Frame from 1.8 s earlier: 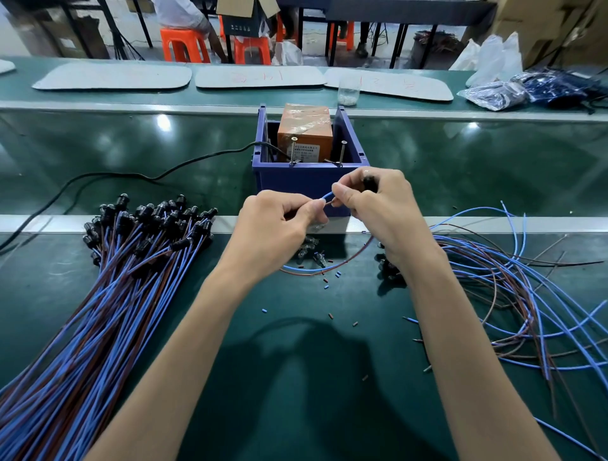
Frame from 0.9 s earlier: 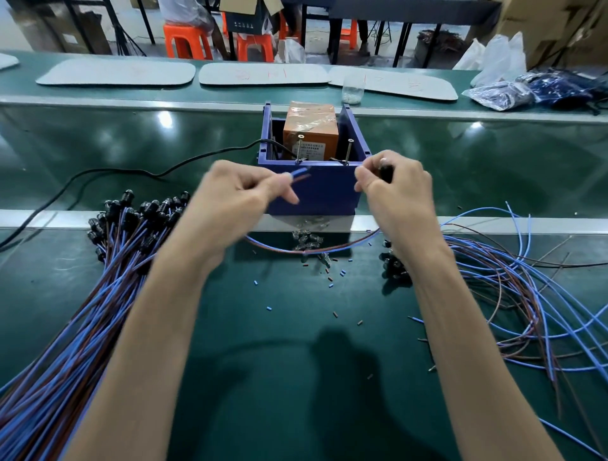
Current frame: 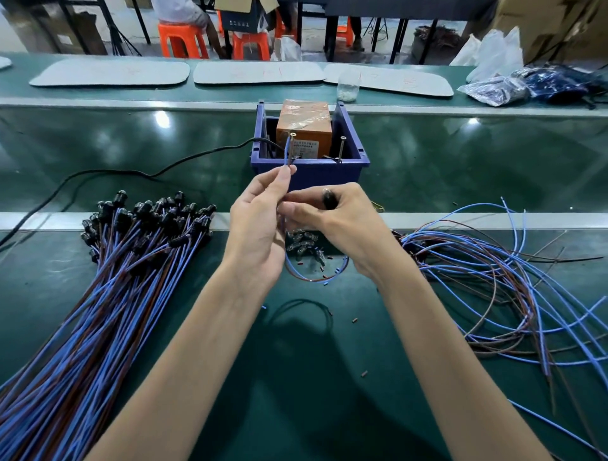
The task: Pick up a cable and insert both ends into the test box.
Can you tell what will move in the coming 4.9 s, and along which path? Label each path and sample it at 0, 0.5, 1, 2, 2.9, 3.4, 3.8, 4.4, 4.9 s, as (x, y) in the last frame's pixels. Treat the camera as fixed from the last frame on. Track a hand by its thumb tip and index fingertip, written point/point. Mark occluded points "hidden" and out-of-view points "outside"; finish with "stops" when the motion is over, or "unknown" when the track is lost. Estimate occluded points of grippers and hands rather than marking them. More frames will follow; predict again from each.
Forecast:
blue and brown cable with black bulb socket: (320, 279) (337, 260) (335, 258) (346, 252) (349, 247) (350, 243) stops
left hand: (287, 168)/(294, 168) (253, 169)/(269, 177) (261, 179)/(263, 179) (269, 174)/(280, 168) (265, 176)/(281, 171) (260, 174)/(274, 168) (259, 176)/(275, 170) (254, 174)/(269, 169) (259, 176)/(277, 170)
right hand: (281, 210)/(278, 202) (328, 170)/(325, 183) (381, 152)/(381, 142) (373, 179)/(360, 163) (377, 182)/(358, 168) (390, 179)/(375, 164) (380, 183)/(364, 169) (379, 184)/(366, 167) (377, 186)/(360, 172)

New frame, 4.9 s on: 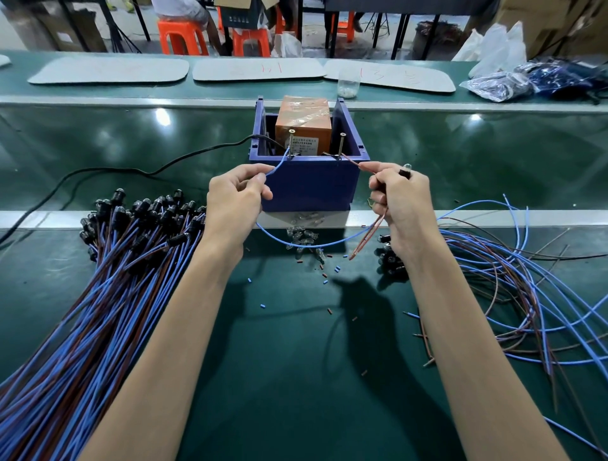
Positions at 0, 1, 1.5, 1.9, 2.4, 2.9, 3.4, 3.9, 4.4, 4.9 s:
blue and brown cable with black bulb socket: (349, 239) (349, 240) (348, 247) (397, 268) (521, 185) (486, 203) (490, 210) (474, 242) (431, 212) (464, 218)
left hand: (258, 173)/(276, 167) (262, 176)/(280, 169) (267, 178)/(282, 171) (354, 224)/(362, 206) unknown
right hand: (377, 183)/(359, 168) (377, 182)/(366, 176) (379, 173)/(370, 169) (407, 153)/(405, 135) (401, 186)/(367, 181) (414, 247)/(398, 232) (462, 200)/(444, 204) (392, 222)/(387, 227) (432, 212)/(427, 205) (468, 241)/(461, 214)

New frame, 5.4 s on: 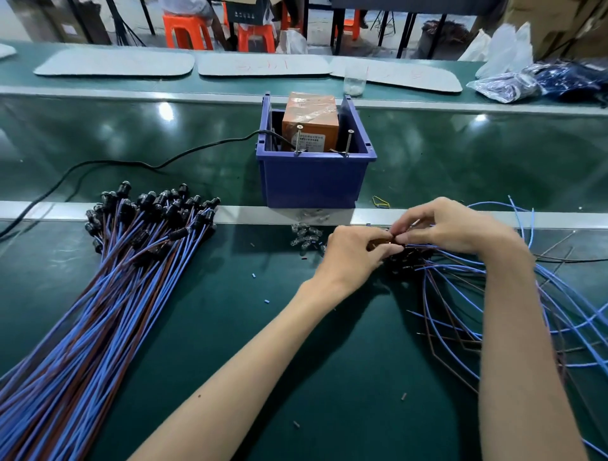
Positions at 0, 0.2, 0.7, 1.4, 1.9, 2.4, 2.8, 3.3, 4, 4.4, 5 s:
blue and brown cable with black bulb socket: (480, 252) (468, 259) hidden hidden hidden hidden hidden hidden hidden hidden hidden
blue and brown cable with black bulb socket: hidden hidden hidden (237, 250) (318, 211) (352, 268) (361, 287) (358, 284) (350, 277) (353, 284) (355, 282)
left hand: (399, 248)/(391, 238) (325, 244)/(318, 222) (198, 237)/(193, 224) (335, 207)/(328, 189) (257, 197)/(290, 196) (267, 177)/(293, 201) (332, 197)/(347, 215) (327, 192)/(343, 214) (328, 193)/(342, 216) (324, 197)/(334, 221) (301, 188)/(325, 191)
right hand: (395, 245)/(388, 239) (385, 258)/(384, 246) (408, 227)/(410, 226) (317, 183)/(304, 169) (400, 120)/(391, 141) (379, 141)/(407, 167) (340, 153)/(332, 161) (339, 164)/(346, 163) (346, 170)/(358, 171) (347, 150)/(338, 171) (348, 151)/(344, 163)

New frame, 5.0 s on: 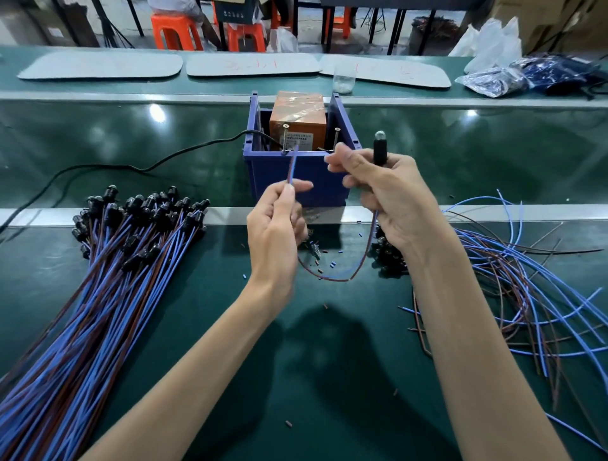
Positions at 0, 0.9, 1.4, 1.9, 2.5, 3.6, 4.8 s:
blue and brown cable with black bulb socket: (344, 279) (337, 273) (333, 269) (323, 268) (351, 257) (343, 245) (345, 233)
left hand: (288, 187)/(311, 189) (300, 167)/(293, 168) (304, 172)/(292, 168) (276, 161)/(272, 165) (279, 180)/(293, 155) (258, 169)/(268, 158) (251, 162)/(265, 154)
right hand: (333, 148)/(329, 161) (295, 161)/(291, 175) (304, 154)/(299, 164) (343, 138)/(336, 150) (370, 141)/(367, 129) (375, 148)/(367, 140) (374, 167)/(363, 161)

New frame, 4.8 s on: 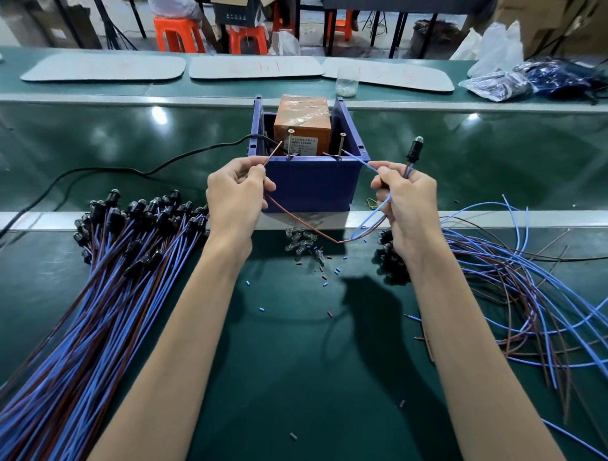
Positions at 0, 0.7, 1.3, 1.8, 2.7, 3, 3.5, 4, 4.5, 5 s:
blue and brown cable with black bulb socket: (350, 240) (350, 241) (350, 241) (351, 238) (351, 245) (350, 248) (343, 228) (354, 251) (346, 224) (344, 249)
left hand: (255, 167)/(269, 159) (261, 166)/(271, 166) (258, 168)/(270, 166) (260, 168)/(272, 167) (268, 169)/(281, 169) (270, 170)/(284, 168) (241, 164)/(254, 159) (276, 173)/(292, 173) (239, 157)/(250, 152) (271, 168)/(285, 165)
right hand: (380, 173)/(369, 167) (378, 172)/(368, 166) (378, 173)/(367, 167) (386, 171)/(376, 165) (375, 172)/(365, 167) (373, 174)/(363, 169) (384, 169)/(373, 165) (367, 175)/(356, 172) (389, 167)/(378, 163) (370, 170)/(360, 165)

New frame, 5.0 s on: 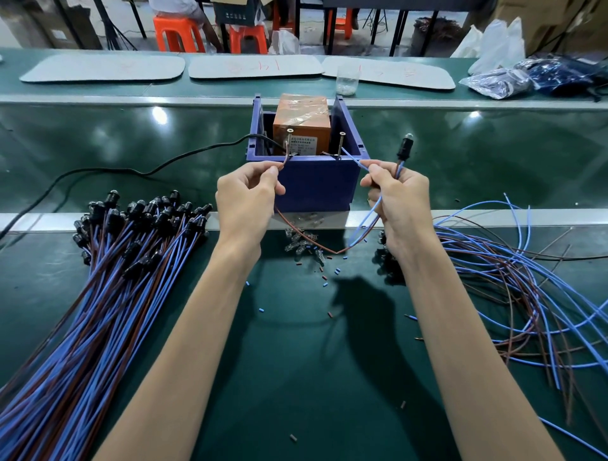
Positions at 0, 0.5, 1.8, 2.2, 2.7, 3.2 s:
blue and brown cable with black bulb socket: (345, 249) (349, 250) (344, 251) (349, 251) (355, 250) (371, 253)
left hand: (271, 168)/(285, 165) (273, 169)/(286, 165) (273, 170)/(288, 166) (274, 168)/(286, 164) (273, 168)/(286, 164) (291, 172)/(304, 170)

